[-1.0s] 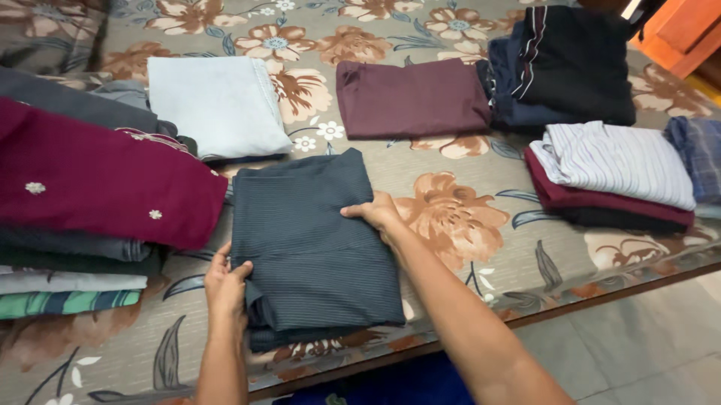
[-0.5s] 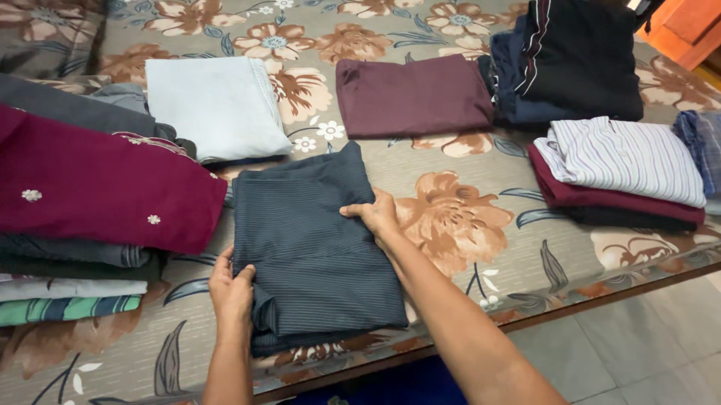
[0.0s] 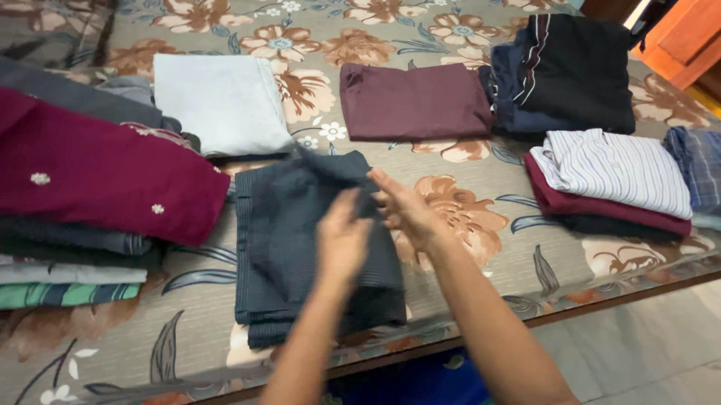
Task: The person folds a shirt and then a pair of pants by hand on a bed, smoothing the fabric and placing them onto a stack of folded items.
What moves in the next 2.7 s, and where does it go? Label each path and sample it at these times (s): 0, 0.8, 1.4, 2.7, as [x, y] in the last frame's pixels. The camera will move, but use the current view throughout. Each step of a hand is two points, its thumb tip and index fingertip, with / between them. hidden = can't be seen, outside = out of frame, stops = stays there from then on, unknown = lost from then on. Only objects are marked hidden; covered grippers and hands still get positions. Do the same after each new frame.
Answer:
dark gray pinstriped pants: [319, 245] [379, 241] stops
left hand: [368, 222]/[357, 189] [288, 247]/[254, 242] [361, 238]/[356, 227] [343, 208]/[338, 207]
right hand: [382, 176]/[370, 178] [352, 269]/[356, 234] [362, 231]/[363, 213] [427, 205]/[430, 194]

